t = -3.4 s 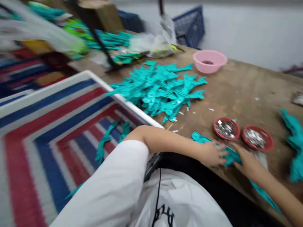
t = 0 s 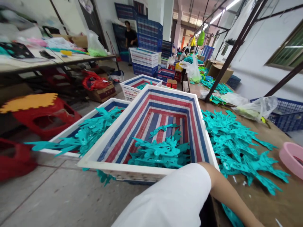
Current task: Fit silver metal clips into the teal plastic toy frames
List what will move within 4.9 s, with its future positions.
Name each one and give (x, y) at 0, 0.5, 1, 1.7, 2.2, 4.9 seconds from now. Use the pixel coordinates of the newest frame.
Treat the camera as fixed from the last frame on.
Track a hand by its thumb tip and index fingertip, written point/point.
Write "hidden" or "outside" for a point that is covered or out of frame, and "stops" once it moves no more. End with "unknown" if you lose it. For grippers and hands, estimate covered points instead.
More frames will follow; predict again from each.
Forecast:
teal plastic toy frame: (232, 216) (232, 216) (232, 216) (232, 216) outside outside

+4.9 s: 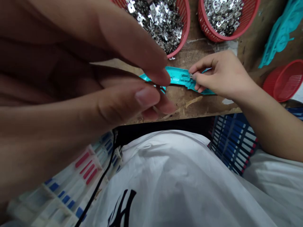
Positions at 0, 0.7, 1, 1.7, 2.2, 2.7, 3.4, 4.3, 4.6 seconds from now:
teal plastic toy frame: (172, 76) (173, 75) (160, 92) (156, 84) (160, 87) (175, 79) (173, 84) (168, 89) (166, 89)
silver metal clip: hidden hidden (161, 74) (160, 68) (174, 94) hidden hidden hidden hidden
silver metal clip: (191, 77) (190, 76) (186, 77) (184, 78) hidden hidden hidden hidden hidden
right hand: (194, 79)/(186, 78) (198, 78)/(184, 74) (194, 79)/(183, 82) (182, 81)/(185, 83) (174, 93)/(169, 98) (188, 73)/(182, 79) (189, 85)/(193, 93) (202, 69)/(198, 76) (194, 72)/(192, 77)

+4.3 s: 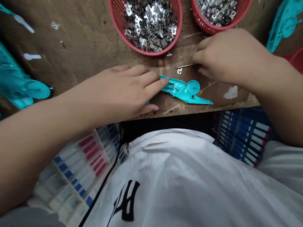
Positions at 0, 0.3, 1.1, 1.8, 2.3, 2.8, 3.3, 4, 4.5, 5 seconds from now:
thin metal tool: (187, 66) (188, 65) (169, 85) (171, 86) (172, 85) (172, 84) (173, 83) stops
left hand: (154, 102)/(167, 81) (156, 97)/(158, 89) (158, 87)/(163, 81) (159, 88)/(165, 76) (159, 86)/(162, 77) (160, 84)/(162, 77) unknown
right hand: (199, 64)/(197, 71) (192, 67)/(191, 72) (178, 84)/(171, 87) (182, 87)/(171, 93) (182, 87)/(173, 92) (185, 85)/(173, 89) (186, 82)/(174, 86) (184, 84)/(178, 90) (186, 82)/(178, 87) (186, 85)/(176, 89)

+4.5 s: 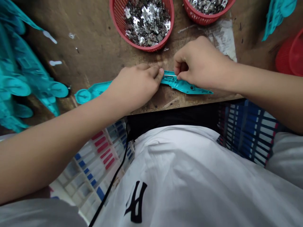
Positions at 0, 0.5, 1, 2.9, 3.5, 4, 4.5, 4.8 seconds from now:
teal plastic toy frame: (166, 79) (165, 79) (166, 78) (168, 73) (167, 73) (165, 72) (168, 75) (167, 74)
thin metal tool: (173, 76) (172, 77) (174, 76) (178, 38) (168, 52) hidden hidden hidden
left hand: (154, 77)/(162, 71) (158, 76)/(162, 74) (159, 79)/(165, 75) (161, 76)/(164, 74) (159, 77)/(161, 74) (158, 80)/(159, 78) (157, 79)/(160, 75) (157, 82)/(160, 75)
right hand: (183, 74)/(176, 79) (183, 76)/(174, 82) (186, 75)/(178, 81) (175, 55)/(170, 51) (177, 64)/(169, 65) (180, 66)/(176, 64) (185, 79)/(180, 78) (182, 83)/(173, 71)

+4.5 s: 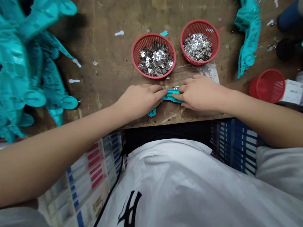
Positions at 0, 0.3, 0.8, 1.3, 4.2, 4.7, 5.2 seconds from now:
teal plastic toy frame: (169, 96) (168, 95) outside hidden hidden hidden hidden
left hand: (159, 98)/(161, 95) (158, 100)/(161, 95) (152, 132)/(171, 130) (165, 130)/(163, 131) unknown
right hand: (182, 100)/(178, 99) (179, 103)/(173, 93) (227, 35)/outside unknown

